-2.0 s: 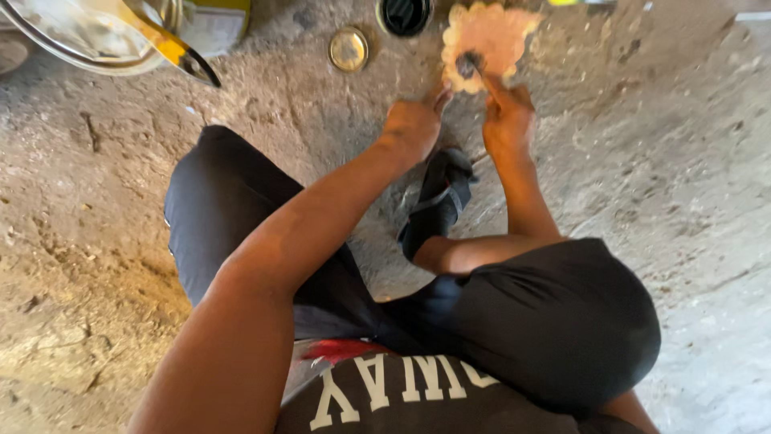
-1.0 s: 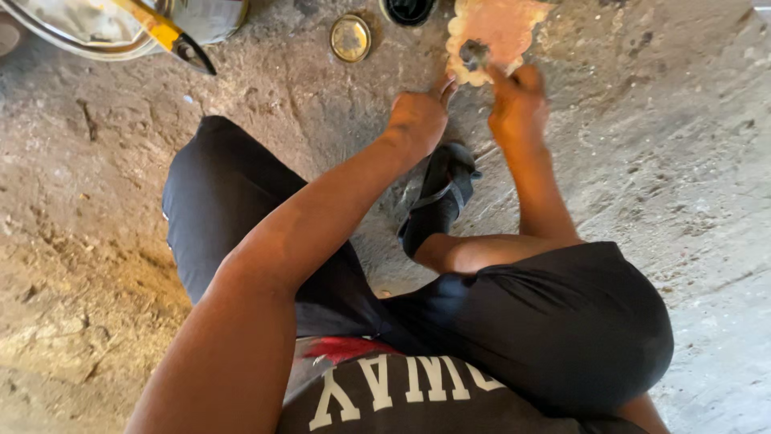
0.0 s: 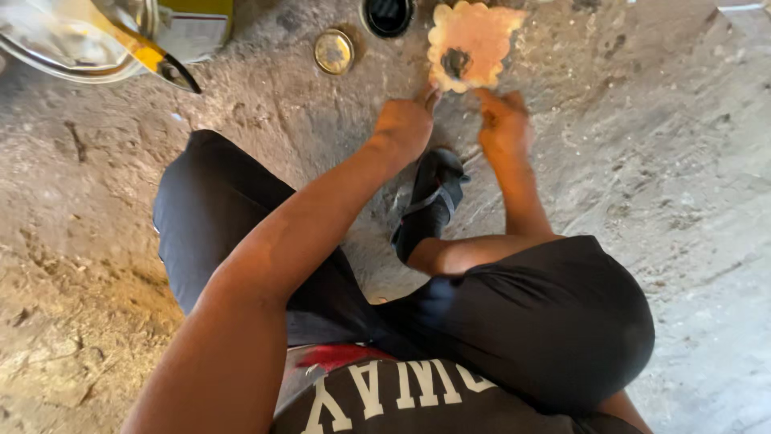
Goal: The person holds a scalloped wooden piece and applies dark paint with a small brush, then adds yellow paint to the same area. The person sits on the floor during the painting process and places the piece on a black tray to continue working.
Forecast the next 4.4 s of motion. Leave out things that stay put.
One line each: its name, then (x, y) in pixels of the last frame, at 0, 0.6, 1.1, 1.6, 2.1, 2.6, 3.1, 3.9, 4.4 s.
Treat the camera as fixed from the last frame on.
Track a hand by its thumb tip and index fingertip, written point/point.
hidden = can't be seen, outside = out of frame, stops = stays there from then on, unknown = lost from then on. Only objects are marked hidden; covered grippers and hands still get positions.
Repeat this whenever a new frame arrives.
metal palette knife: (475, 90) (470, 77) (469, 74) (478, 83) (490, 78) (490, 68) (477, 83) (482, 74) (472, 96)
right hand: (490, 107)/(477, 80) (483, 113)/(478, 79) (477, 109)/(475, 79) (497, 109)/(485, 81) (504, 102)/(488, 82) (507, 80)/(492, 67) (508, 88)/(490, 71) (496, 101)/(486, 81) (491, 120)/(481, 98)

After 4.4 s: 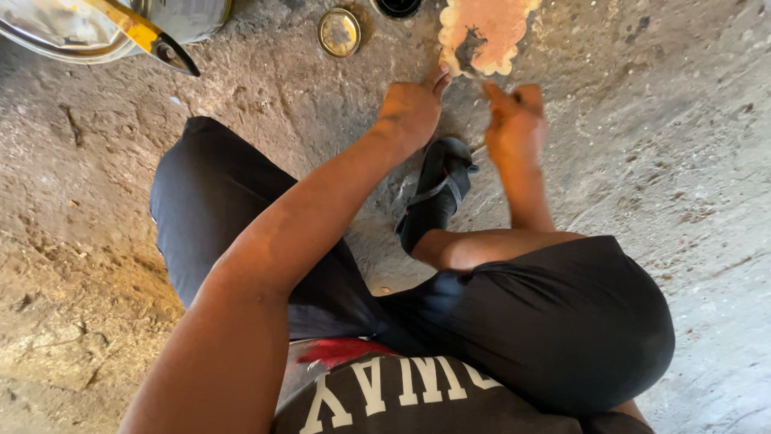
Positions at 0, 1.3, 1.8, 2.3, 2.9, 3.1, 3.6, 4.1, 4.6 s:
metal palette knife: (479, 80) (530, 62) (491, 31) outside (515, 50) (485, 63) (485, 71) (488, 69) (461, 77)
small round metal can lid: (340, 33) (340, 33) (340, 33) (340, 33) (340, 33) (340, 33) (340, 33) (340, 33) (337, 3)
left hand: (420, 106)/(443, 69) (420, 109)/(442, 70) (428, 113)/(441, 84) (427, 117)/(440, 90) (427, 112)/(443, 75) (427, 111)/(444, 72) (424, 111)/(441, 71) (379, 67)/(377, 42) (355, 22)/outside
right hand: (499, 105)/(490, 82) (547, 98)/(537, 68) (420, 0)/outside (482, 13)/outside (531, 80)/(523, 59) (503, 92)/(493, 68) (500, 88)/(493, 70) (499, 93)/(501, 71) (446, 100)/(487, 71)

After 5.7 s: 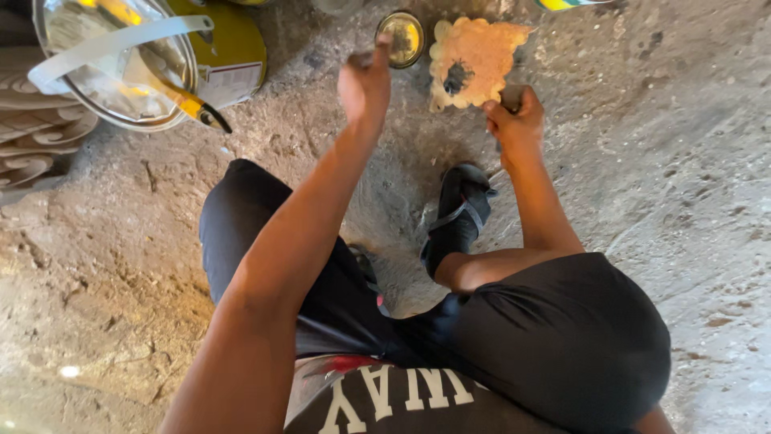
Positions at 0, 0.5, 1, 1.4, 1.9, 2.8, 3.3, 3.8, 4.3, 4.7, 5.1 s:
scalloped wooden piece: (475, 61) (740, 127) hidden hidden hidden hidden hidden hidden hidden hidden hidden
metal palette knife: (506, 108) (679, 182) hidden hidden hidden hidden hidden hidden hidden hidden hidden
left hand: (390, 43)/(378, 65) (535, 162)/(535, 172) unknown
right hand: (489, 104)/(500, 98) (624, 185)/(632, 179) unknown

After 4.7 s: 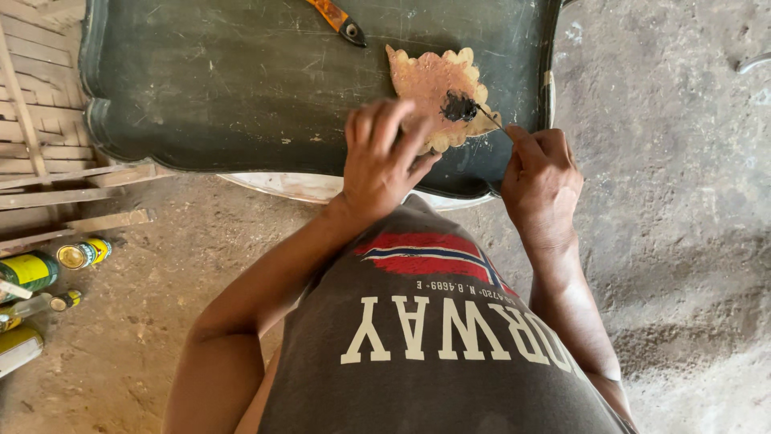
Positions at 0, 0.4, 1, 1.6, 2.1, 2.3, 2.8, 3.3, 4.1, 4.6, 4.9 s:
metal palette knife: (494, 122) (488, 118) (485, 127) (475, 134) (475, 133) (477, 135) (484, 121) (488, 114) (474, 130) (480, 143) (480, 134)
left hand: (437, 159)/(426, 119) (438, 163)/(440, 142) (440, 164)/(438, 147) (442, 164)/(439, 149) (441, 165)/(434, 155) (442, 168)/(436, 156) (442, 166)/(436, 150) stops
right hand: (520, 150)/(511, 130) (513, 147)/(502, 126) (510, 145)/(496, 132) (497, 157)/(484, 143) (496, 155)/(487, 142) (497, 154)/(487, 141) (514, 151)/(498, 133) (516, 141)/(498, 124) (504, 156)/(482, 135) (499, 161)/(486, 140) (493, 153)/(489, 129)

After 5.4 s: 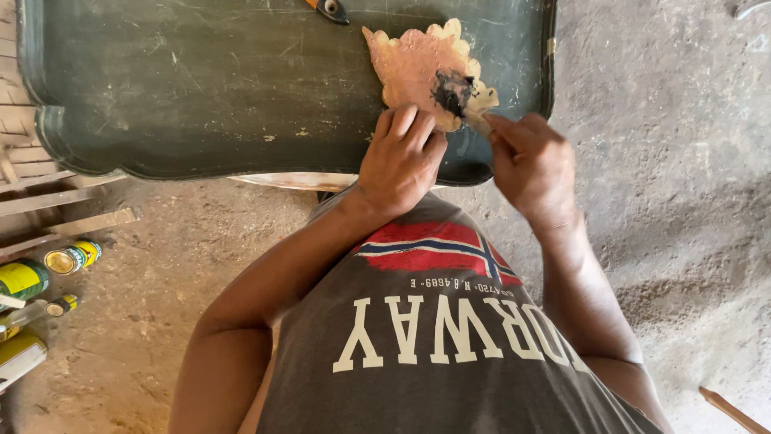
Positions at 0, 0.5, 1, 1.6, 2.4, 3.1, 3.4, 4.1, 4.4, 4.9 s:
scalloped wooden piece: (428, 74) (428, 72) (426, 74) (440, 83) (499, 41) (447, 84) (441, 75) stops
metal palette knife: (477, 121) (480, 99) (469, 113) (470, 125) (515, 97) (491, 108) (491, 98) (493, 95) (494, 100) (476, 118)
left hand: (439, 153)/(434, 142) (438, 150)/(436, 139) (438, 150)/(436, 136) (432, 147)/(416, 49) (440, 107)/(517, 18) (441, 139)/(426, 31) (446, 136)/(428, 40) (443, 135)/(444, 44) stops
right hand: (499, 135)/(492, 113) (518, 130)/(490, 112) (508, 128)/(483, 120) (499, 158)/(482, 131) (528, 133)/(534, 108) (516, 135)/(504, 108) (517, 135)/(505, 108) (512, 130)/(499, 105) (514, 127)/(502, 108) (520, 129)/(499, 110)

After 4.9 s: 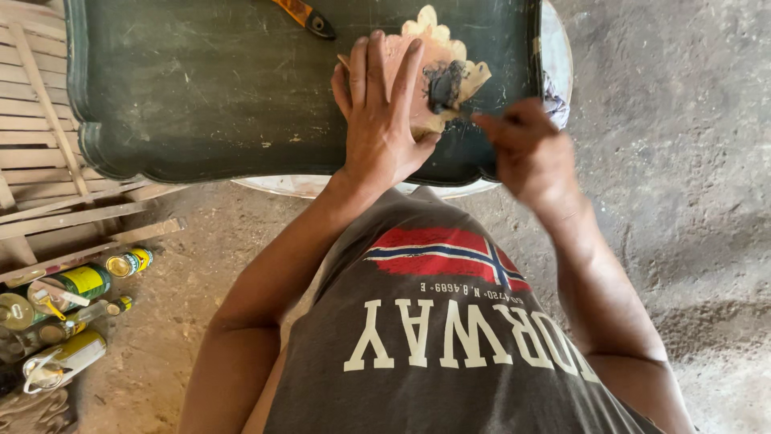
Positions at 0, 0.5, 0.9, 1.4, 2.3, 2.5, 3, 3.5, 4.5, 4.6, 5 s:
metal palette knife: (461, 116) (473, 102) (455, 104) (458, 118) (463, 83) (441, 108) (451, 88) (449, 98) (460, 102) (481, 86) (469, 81)
left hand: (435, 134)/(414, 43) (435, 130)/(404, 38) (434, 128)/(403, 37) (435, 132)/(394, 35) stops
right hand: (508, 125)/(483, 107) (487, 119)/(480, 96) (477, 120)/(466, 102) (484, 126)/(473, 110) (480, 99)/(470, 79) (466, 117)/(455, 102) (473, 109)/(457, 91) (481, 110)/(465, 104) (492, 96)/(477, 101) (512, 77)/(493, 83) (509, 93)/(481, 88)

